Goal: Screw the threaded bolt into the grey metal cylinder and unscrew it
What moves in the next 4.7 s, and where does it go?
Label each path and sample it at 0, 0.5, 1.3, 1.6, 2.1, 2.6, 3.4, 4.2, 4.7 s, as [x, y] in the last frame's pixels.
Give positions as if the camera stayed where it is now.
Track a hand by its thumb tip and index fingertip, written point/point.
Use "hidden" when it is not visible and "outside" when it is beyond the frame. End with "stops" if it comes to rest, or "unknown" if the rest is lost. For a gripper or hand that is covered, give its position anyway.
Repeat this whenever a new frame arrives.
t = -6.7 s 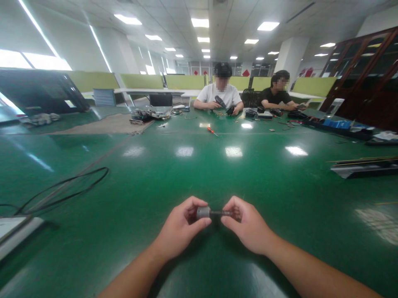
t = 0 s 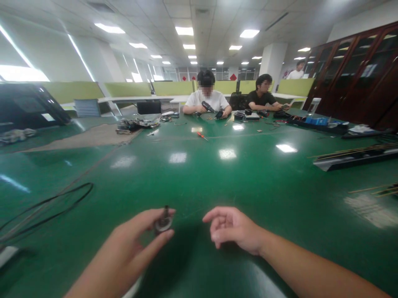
grey metal cylinder: [163, 225] [195, 222] [202, 221] stops
dark threaded bolt: [166, 213] [209, 215] [217, 219] stops
left hand: [178, 232]/[180, 214] [203, 229]/[201, 217] [208, 227]/[208, 221] stops
right hand: [213, 240]/[206, 221] [218, 231]/[211, 207] [216, 230]/[211, 222] [216, 230]/[211, 223] [213, 225]/[210, 226] stops

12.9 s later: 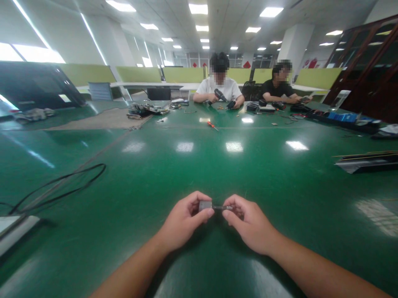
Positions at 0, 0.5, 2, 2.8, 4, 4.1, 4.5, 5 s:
grey metal cylinder: [205, 204] [205, 204] [203, 203] [202, 202] [200, 200] [200, 200] [200, 200] [198, 198]
dark threaded bolt: [222, 207] [222, 207] [219, 205] [219, 204] [217, 204] [217, 203] [217, 203] [216, 200]
left hand: [213, 211]/[211, 206] [213, 210]/[210, 205] [210, 206]/[208, 202] [210, 206]/[208, 201] [208, 203]/[206, 199] [208, 203]/[206, 199] [208, 202]/[206, 199] [206, 200]/[204, 197]

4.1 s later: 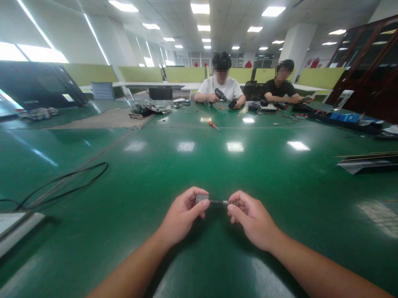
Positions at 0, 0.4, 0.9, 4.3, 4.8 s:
right hand: [229, 207]/[229, 210] [229, 207]/[229, 209] [229, 205]/[230, 209] [216, 279]/[204, 254] [217, 281]/[203, 247]

